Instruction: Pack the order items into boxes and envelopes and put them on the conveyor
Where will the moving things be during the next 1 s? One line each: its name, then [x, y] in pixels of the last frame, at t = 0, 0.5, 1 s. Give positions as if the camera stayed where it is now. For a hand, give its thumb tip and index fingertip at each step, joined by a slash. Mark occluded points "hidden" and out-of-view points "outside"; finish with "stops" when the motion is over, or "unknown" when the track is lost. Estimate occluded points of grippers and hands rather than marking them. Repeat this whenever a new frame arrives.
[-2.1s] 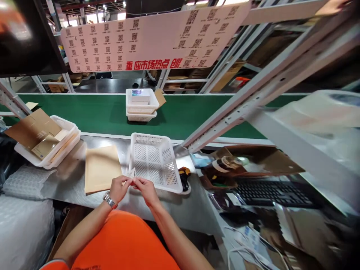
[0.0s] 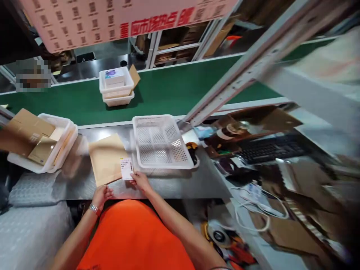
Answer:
white shipping label: [127, 169] [114, 169] [115, 168]
left hand: [107, 184]/[108, 187] [115, 172]/[114, 164] [114, 175]/[109, 160]
right hand: [126, 171]/[130, 176] [118, 167]/[122, 172] [121, 169]/[123, 170]

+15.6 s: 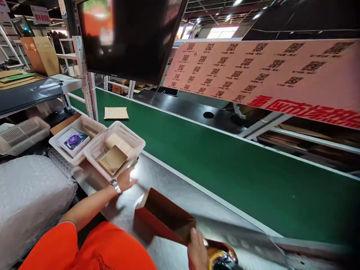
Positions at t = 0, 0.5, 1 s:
small gold product box: [113, 160] [137, 181] [173, 213]

